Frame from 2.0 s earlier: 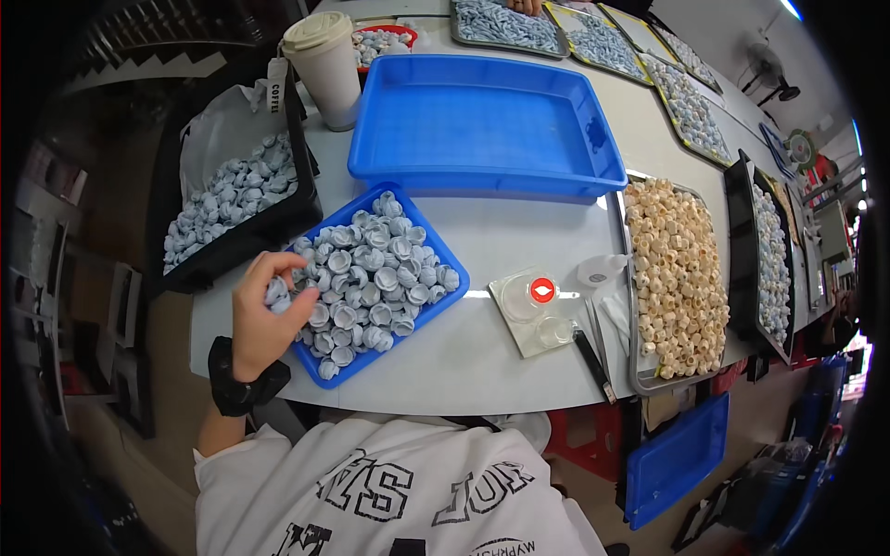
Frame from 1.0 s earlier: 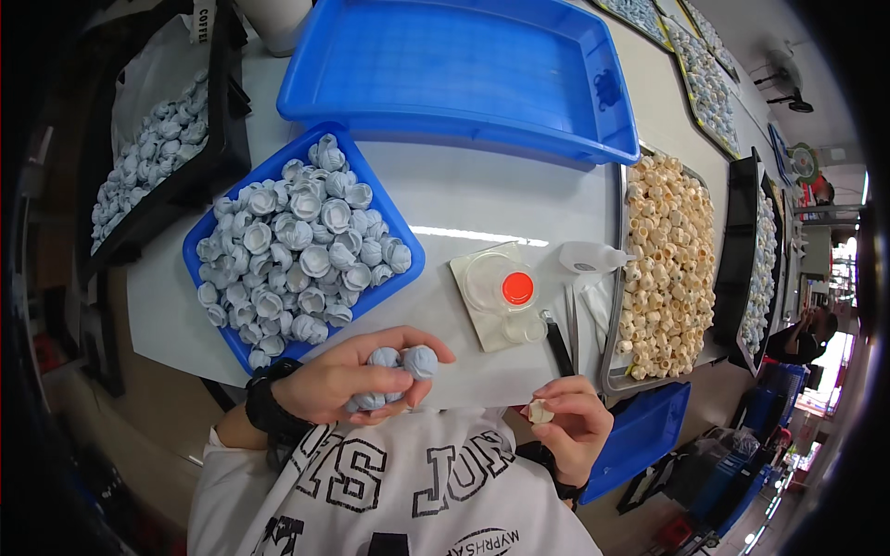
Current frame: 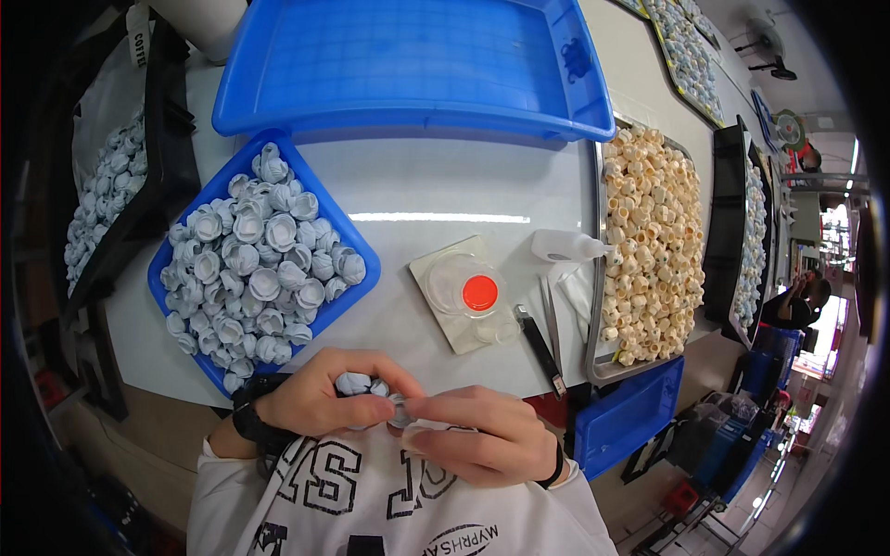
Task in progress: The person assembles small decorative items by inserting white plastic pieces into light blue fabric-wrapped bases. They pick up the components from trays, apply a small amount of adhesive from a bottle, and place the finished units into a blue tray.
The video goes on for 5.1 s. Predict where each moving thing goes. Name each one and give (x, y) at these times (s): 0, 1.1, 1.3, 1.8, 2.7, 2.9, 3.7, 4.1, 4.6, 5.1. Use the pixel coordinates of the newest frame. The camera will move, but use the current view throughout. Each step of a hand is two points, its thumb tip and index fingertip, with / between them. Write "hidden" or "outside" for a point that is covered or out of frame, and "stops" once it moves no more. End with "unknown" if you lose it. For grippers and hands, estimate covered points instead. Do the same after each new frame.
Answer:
large blue plastic tray: (414, 58) (414, 58) (414, 58) (414, 58) (414, 58) (414, 58) (414, 58) (414, 58) (414, 58) (423, 38)
handful of light blue shells: (367, 392) (360, 358) (359, 359) (359, 356) (362, 377) (353, 386) (377, 406) (368, 414) (178, 209) (301, 99)
cream plastic piece 1: hidden (547, 350) (544, 351) (528, 338) (487, 411) (426, 406) (424, 425) (418, 429) (269, 176) outside
left hand: (390, 411)/(416, 391) (371, 370)/(395, 349) (368, 365)/(393, 353) (374, 370)/(398, 350) (407, 429)/(408, 372) (402, 439)/(403, 386) (411, 440)/(416, 417) (397, 441)/(407, 427) (244, 222)/(243, 198) (318, 116)/(310, 98)
right hand: (426, 445)/(424, 432) (547, 361)/(563, 339) (544, 362)/(558, 342) (529, 354)/(534, 329) (473, 416)/(495, 403) (432, 429)/(441, 409) (396, 447)/(416, 403) (403, 483)/(402, 402) (474, 470)/(471, 399) (494, 462)/(476, 406)

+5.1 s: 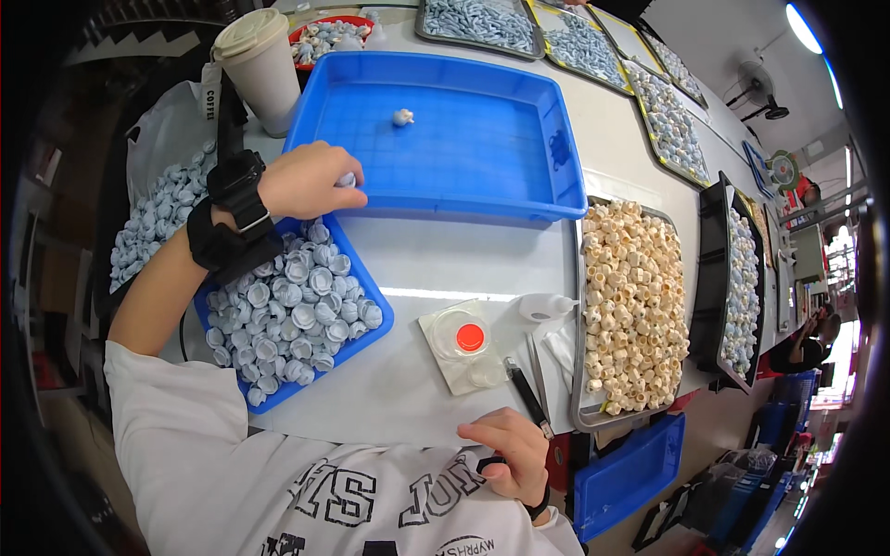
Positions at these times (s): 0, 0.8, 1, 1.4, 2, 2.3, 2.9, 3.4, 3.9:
large blue plastic tray: (438, 136) (433, 135) (438, 134) (438, 134) (438, 134) (438, 134) (438, 134) (442, 135) (443, 185)
small blue tray of light blue shells: (289, 309) (289, 309) (289, 309) (289, 309) (288, 301) (281, 318) (257, 338) stops
handful of light blue shells: (345, 181) (315, 169) (305, 166) (204, 252) (199, 401) (201, 409) (170, 424) hidden hidden
left hand: (357, 196)/(351, 180) (346, 203)/(342, 188) (332, 181)/(336, 165) (231, 268)/(247, 223) (193, 370)/(214, 371) (199, 377)/(207, 388) (178, 407)/(172, 372) (357, 212)/(367, 195) (365, 292)/(369, 275)
right hand: (477, 472)/(466, 427) (438, 484)/(428, 455) outside outside (346, 444)/(347, 390) (365, 402)/(395, 342) (347, 414)/(351, 356) (364, 407)/(360, 368) (358, 422)/(342, 404)

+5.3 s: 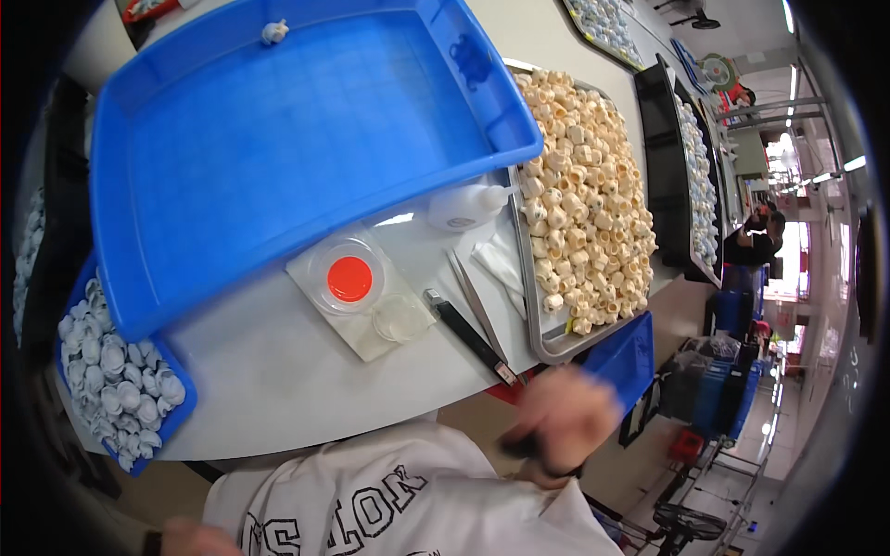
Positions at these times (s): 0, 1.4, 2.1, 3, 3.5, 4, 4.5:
handful of light blue shells: hidden (248, 452) (263, 448) (241, 432) (254, 445) (238, 459) (189, 404)
cream plastic piece 2: hidden (254, 459) (411, 333) (348, 449) (282, 461) (253, 484) (173, 320)
left hand: outside/(237, 549) (279, 490)/(295, 455) (286, 472)/(311, 434) (281, 456)/(296, 415) (298, 480)/(301, 433) (255, 482)/(286, 468) (154, 334)/(231, 325)
right hand: (554, 408)/(536, 403) (303, 485)/(282, 465) (437, 354)/(416, 321) (376, 448)/(365, 429) (320, 472)/(293, 445) (266, 505)/(248, 448) (441, 495)/(473, 344)

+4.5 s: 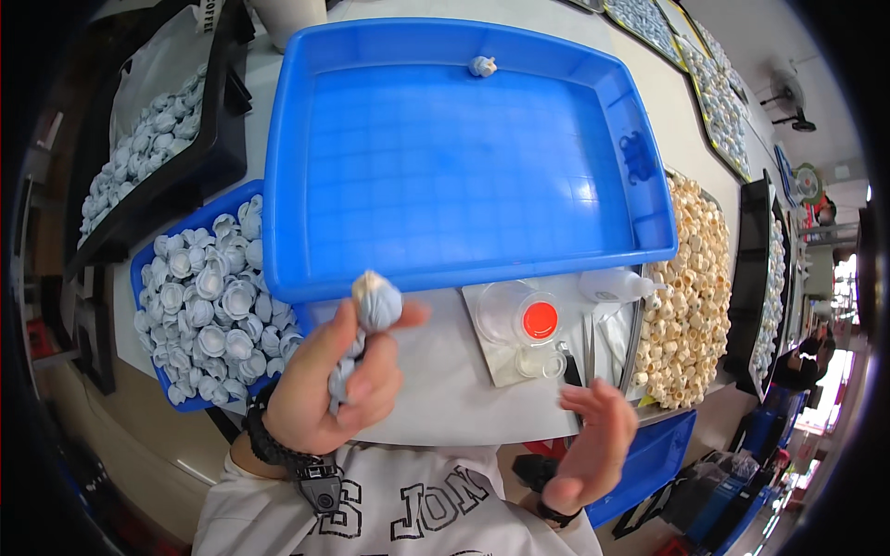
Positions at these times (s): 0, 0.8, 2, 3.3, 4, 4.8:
handful of light blue shells: (343, 373) (394, 398) (370, 411) (385, 406) (391, 412) hidden
cream plastic piece 2: (371, 293) (400, 235) stops
cream plastic piece 3: hidden hidden hidden (560, 376) (447, 437) (418, 438)
left hand: (334, 296)/(421, 317) (403, 379)/(429, 384) (390, 420)/(396, 422) (414, 443)/(433, 397) (429, 467)/(439, 414) (413, 445)/(426, 446)
right hand: (548, 502)/(614, 391) (671, 385)/(681, 382) (422, 452)/(416, 419) (559, 397)/(573, 375) (452, 456)/(457, 422) (428, 472)/(460, 404)

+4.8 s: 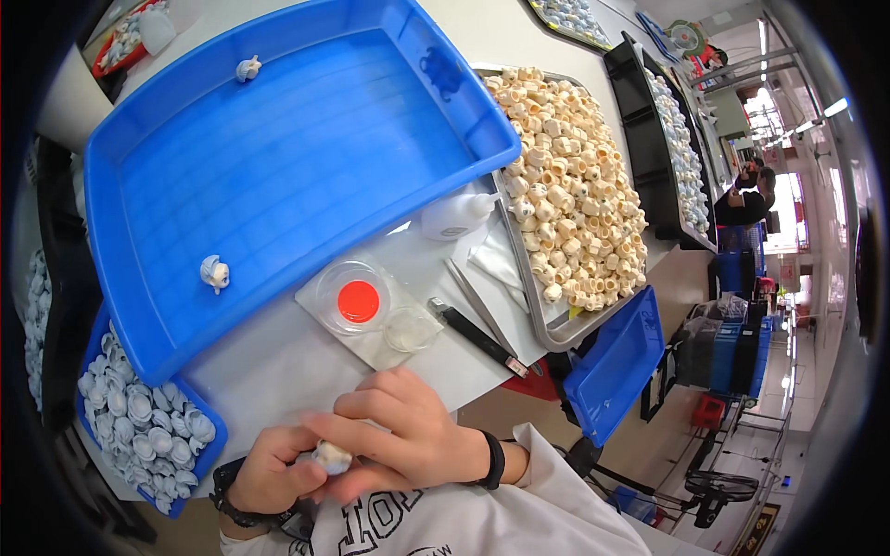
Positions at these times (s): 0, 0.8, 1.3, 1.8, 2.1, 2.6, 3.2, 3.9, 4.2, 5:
large blue plastic tray: (292, 174) (292, 174) (272, 178) (225, 192) (225, 192) (248, 189) (276, 198) stops
handful of light blue shells: hidden (237, 421) (243, 457) (256, 458) (263, 458) (248, 459) (293, 454) (326, 459) (296, 444) (276, 442)
cream plastic piece 3: (332, 455) (200, 338) stops
cream plastic piece 4: hidden (556, 291) (598, 297) (563, 336) (317, 469) (312, 397) (357, 474) (437, 340) (446, 340) (315, 454)
left hand: (312, 469)/(349, 456) (204, 379)/(249, 343) (227, 408)/(245, 339) (238, 438)/(228, 378) (266, 433)/(257, 369) (263, 454)/(261, 403) (290, 458)/(320, 429) (351, 466)/(369, 442) (329, 460)/(338, 424) (322, 468)/(312, 427)
right hand: (339, 488)/(332, 415) (555, 305)/(562, 281) (597, 306)/(605, 278) (564, 347)/(565, 317) (315, 465)/(283, 371) (285, 381)/(250, 345) (393, 477)/(382, 456) (449, 357)/(437, 327) (449, 361)/(453, 334) (340, 474)/(335, 437)

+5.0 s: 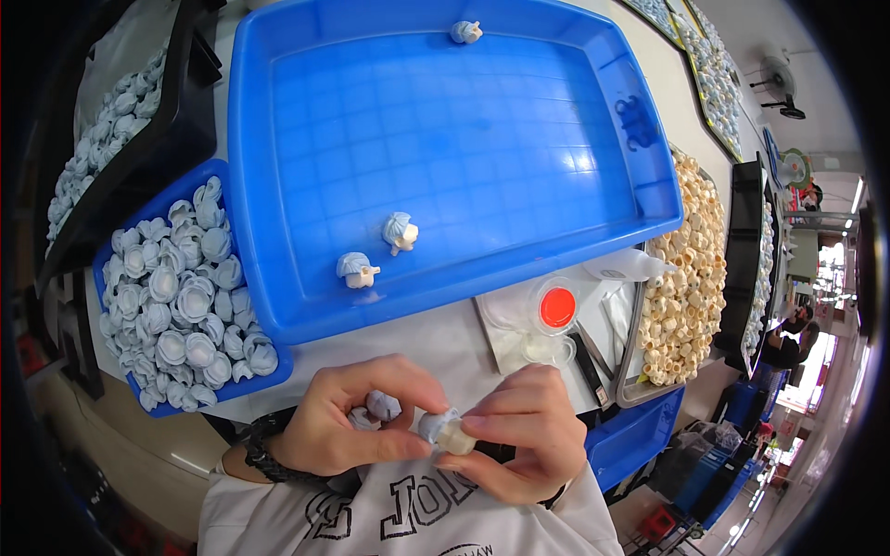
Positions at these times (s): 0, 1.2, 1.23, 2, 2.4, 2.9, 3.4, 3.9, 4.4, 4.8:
handful of light blue shells: (381, 406) (404, 433) (403, 435) (399, 428) (396, 425) (397, 405) (407, 420) (423, 426) (421, 427) hidden
cream plastic piece 4: (456, 438) (472, 451) (473, 453) (297, 306) (354, 108) stops
cream plastic piece 5: hidden hidden hidden hidden (658, 374) (480, 451) (584, 371) (564, 360) (575, 379) (436, 434)
left hand: (425, 449)/(438, 405) (448, 462)/(459, 406) (446, 466)/(460, 416) (264, 328)/(357, 336) (390, 433)/(424, 400) (393, 412)/(440, 398) (398, 405)/(453, 399) (411, 427)/(448, 409) (412, 423)/(432, 404) (413, 409)/(429, 385)
right hand: (439, 460)/(473, 424) (426, 474)/(466, 425) (427, 476)/(467, 428) (668, 377)/(684, 365) (659, 380)/(672, 369) (468, 473)/(469, 427) (565, 384)/(596, 351) (555, 378)/(576, 345) (540, 399)/(580, 374) (426, 459)/(446, 428)

